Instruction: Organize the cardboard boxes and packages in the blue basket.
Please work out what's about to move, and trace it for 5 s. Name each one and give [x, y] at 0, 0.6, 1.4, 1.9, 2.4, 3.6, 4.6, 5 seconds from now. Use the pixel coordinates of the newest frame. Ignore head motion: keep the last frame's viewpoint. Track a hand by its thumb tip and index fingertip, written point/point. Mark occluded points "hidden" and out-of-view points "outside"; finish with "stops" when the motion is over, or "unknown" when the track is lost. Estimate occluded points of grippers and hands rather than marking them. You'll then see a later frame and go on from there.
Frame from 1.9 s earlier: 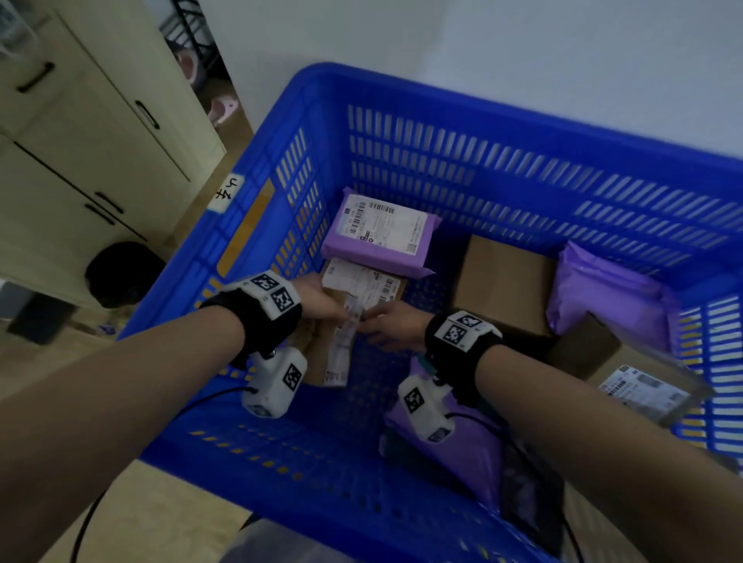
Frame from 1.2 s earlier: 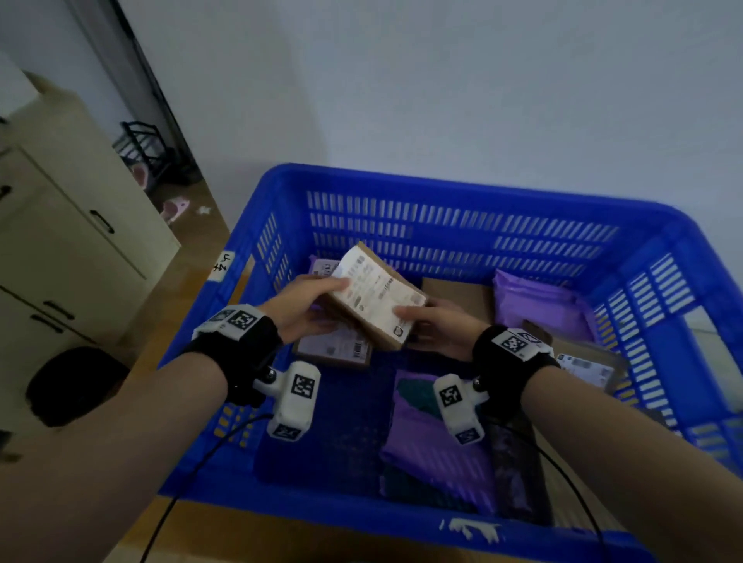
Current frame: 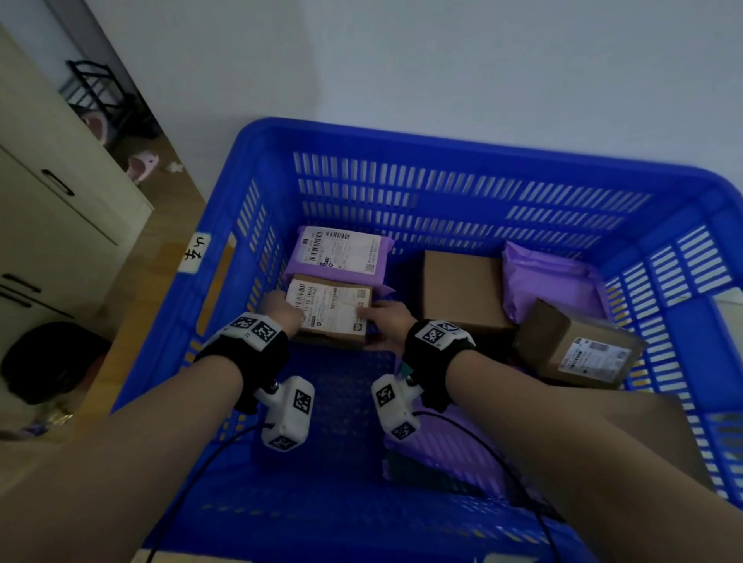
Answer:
small flat cardboard box with large white label: [330, 310] [328, 315] [328, 415] [318, 442] [335, 385] [329, 306] [324, 304] [324, 309]
left hand: [297, 310]/[294, 309] [294, 312]/[298, 297] [293, 353]/[283, 343] unknown
right hand: [357, 313]/[357, 311] [358, 333]/[354, 319] [385, 360]/[388, 345] [350, 422]/[357, 416] [358, 360]/[364, 365] [353, 336]/[359, 292] [336, 311]/[337, 307] [347, 314]/[349, 312]

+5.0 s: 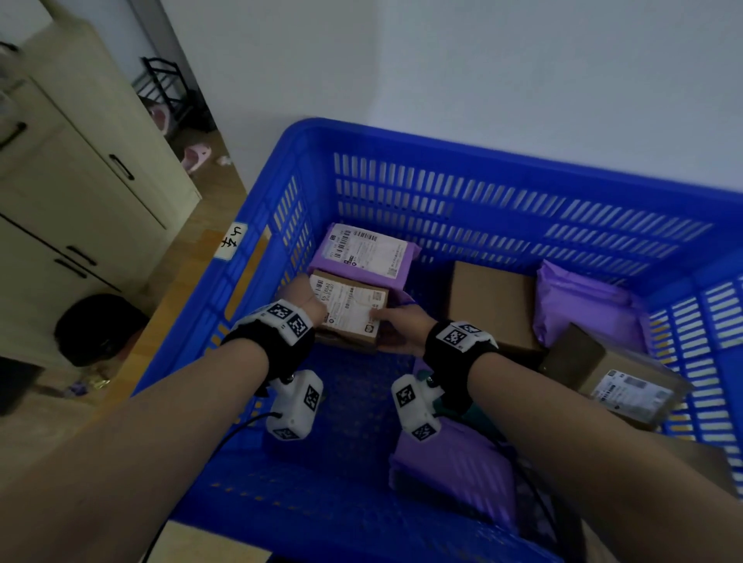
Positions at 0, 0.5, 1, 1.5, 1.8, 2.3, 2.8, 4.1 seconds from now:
small flat cardboard box with large white label: [347, 309] [340, 317] [354, 324] [374, 334] stops
small cardboard box with white label: [615, 378] [615, 378] [615, 378] [615, 378] [613, 393] [610, 352] [513, 264] [351, 398]
left hand: [317, 304]/[315, 294] [313, 306]/[325, 287] [456, 263]/[460, 240] [592, 354]/[575, 318] [604, 381]/[575, 354] [596, 325]/[572, 303] [481, 242]/[469, 222] [334, 405]/[356, 339]
right hand: [370, 317]/[371, 315] [379, 324]/[378, 308] [493, 287]/[495, 269] [661, 368]/[668, 357] [642, 373]/[645, 377] [670, 362]/[671, 368] [563, 297]/[559, 241] [389, 423]/[368, 355]

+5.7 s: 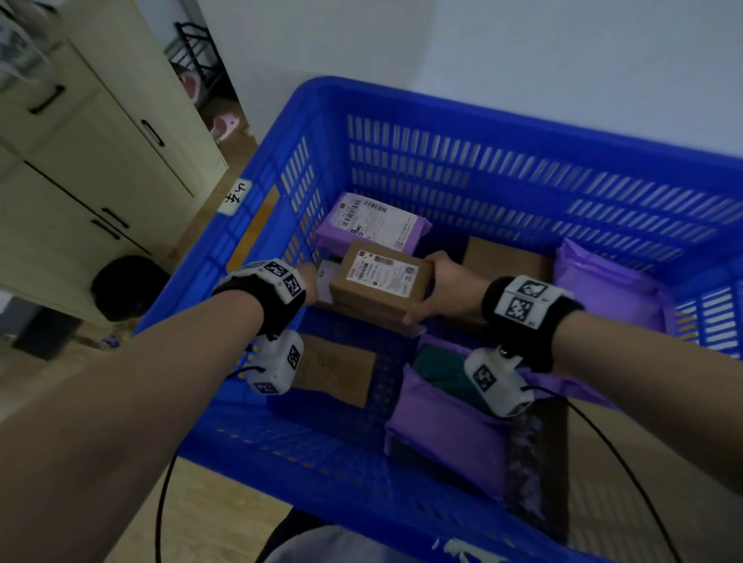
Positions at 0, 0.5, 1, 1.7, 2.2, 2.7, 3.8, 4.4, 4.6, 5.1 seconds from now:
small flat cardboard box with large white label: [333, 369] [333, 369] [333, 369] [329, 359] [340, 350] [335, 339] hidden hidden [337, 347] [337, 347]
small cardboard box with white label: [381, 282] [348, 275] [347, 293] [356, 283] stops
purple plastic mailer: [611, 290] [611, 290] [611, 290] [611, 290] [611, 290] [611, 290] [608, 299] [614, 301] [594, 285] [566, 153]
right hand: [405, 318]/[422, 265] [363, 311]/[392, 252] [373, 350]/[381, 340] [351, 397]/[350, 335] [365, 348]/[365, 340] [361, 331]/[366, 325] [627, 313]/[623, 307] [634, 304]/[641, 307] [657, 296]/[675, 297] [707, 147]/[667, 184]

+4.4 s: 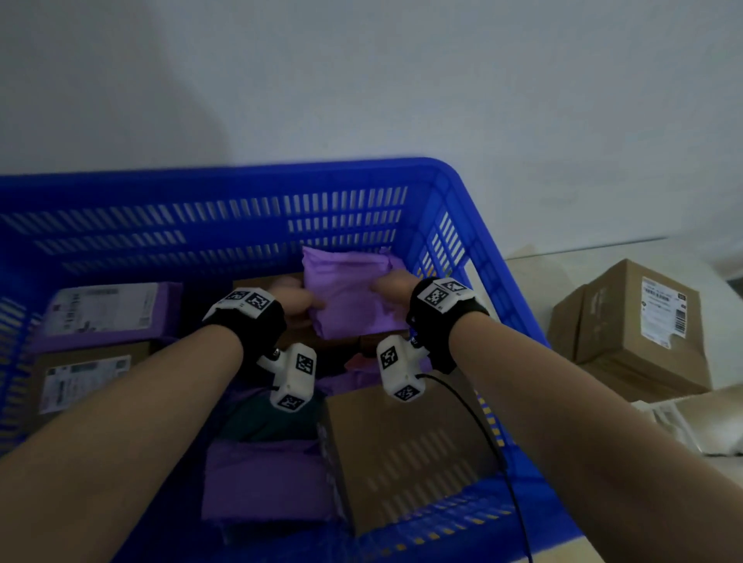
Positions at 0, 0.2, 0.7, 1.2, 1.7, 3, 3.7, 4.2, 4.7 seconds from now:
purple plastic mailer: [352, 291] [322, 290] [175, 208] outside [30, 241] [40, 381] [40, 362] [39, 347] [39, 347]
medium cardboard box with torn label: [267, 287] [267, 287] [267, 287] [267, 287] [267, 287] [267, 287] [267, 287] [267, 287] [293, 311]
left hand: [322, 308]/[324, 300] [281, 302]/[282, 287] [110, 229]/[114, 199] outside outside [30, 355]/[28, 362] [43, 372]/[39, 323] [223, 317]/[212, 293] [252, 352]/[246, 354]
right hand: [370, 286]/[371, 288] [371, 277]/[377, 274] [294, 169]/[285, 203] [168, 144]/[151, 151] [159, 199]/[164, 171] [135, 382]/[145, 347] [103, 375]/[117, 355] [301, 300]/[322, 283] [353, 321]/[355, 321]

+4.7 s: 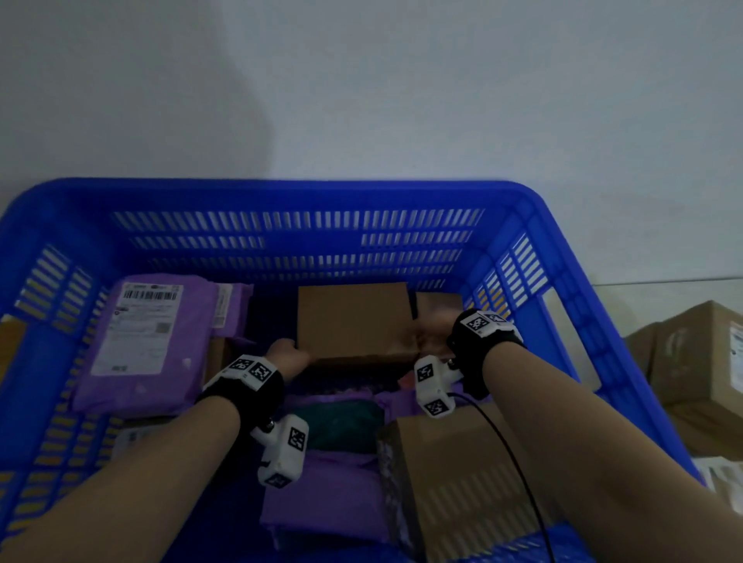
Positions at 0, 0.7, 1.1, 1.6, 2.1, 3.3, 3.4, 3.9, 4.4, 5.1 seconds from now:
medium cardboard box with torn label: [355, 323] [327, 311] [292, 258] [311, 280] [334, 308] [309, 329] [311, 331] [305, 327] stops
small taped cardboard box with label: [439, 308] [439, 308] [439, 308] [439, 308] [439, 308] [439, 308] [439, 308] [439, 311] [438, 314] [410, 278]
left hand: [312, 359]/[304, 360] [267, 284]/[250, 274] [163, 194]/[188, 198] [239, 271]/[223, 229] [279, 346]/[270, 295] [298, 338]/[293, 315] [332, 323]/[330, 309] [419, 333]/[406, 318] [423, 336]/[418, 326] [385, 287]/[380, 253]
right hand: [416, 338]/[420, 339] [392, 317]/[399, 300] [399, 318]/[390, 218] [401, 248]/[401, 235] [391, 316]/[385, 288] [376, 318]/[372, 304] [397, 300]/[393, 293] unknown

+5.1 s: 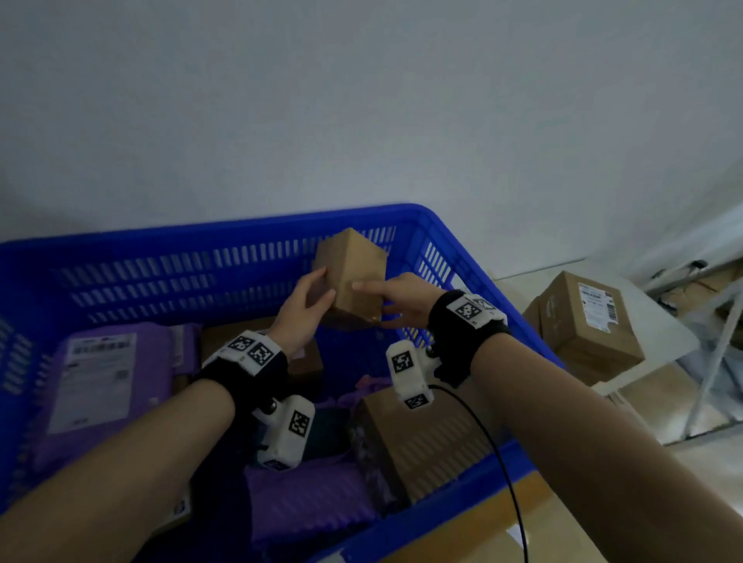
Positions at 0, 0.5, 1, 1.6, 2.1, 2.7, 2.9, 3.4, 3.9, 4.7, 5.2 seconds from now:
small taped cardboard box with label: [351, 277] [311, 266] [313, 274] [300, 313] [263, 337] [200, 445] [217, 465] [170, 559] outside stops
left hand: [332, 290]/[322, 267] [266, 275]/[281, 279] [293, 305]/[282, 302] [270, 304]/[265, 288] [227, 327]/[209, 312] [163, 441]/[166, 417] [172, 460]/[176, 428] [121, 488]/[135, 450] [137, 466]/[142, 437] [170, 406]/[174, 399] [367, 353]/[344, 356]
right hand: [347, 286]/[366, 291] [330, 275]/[326, 281] [347, 276]/[343, 258] [321, 306]/[309, 300] [287, 315]/[284, 318] [233, 408]/[230, 410] [247, 421]/[245, 432] [210, 501]/[209, 510] [178, 557]/[169, 548] [218, 409]/[225, 394] [382, 355]/[401, 341]

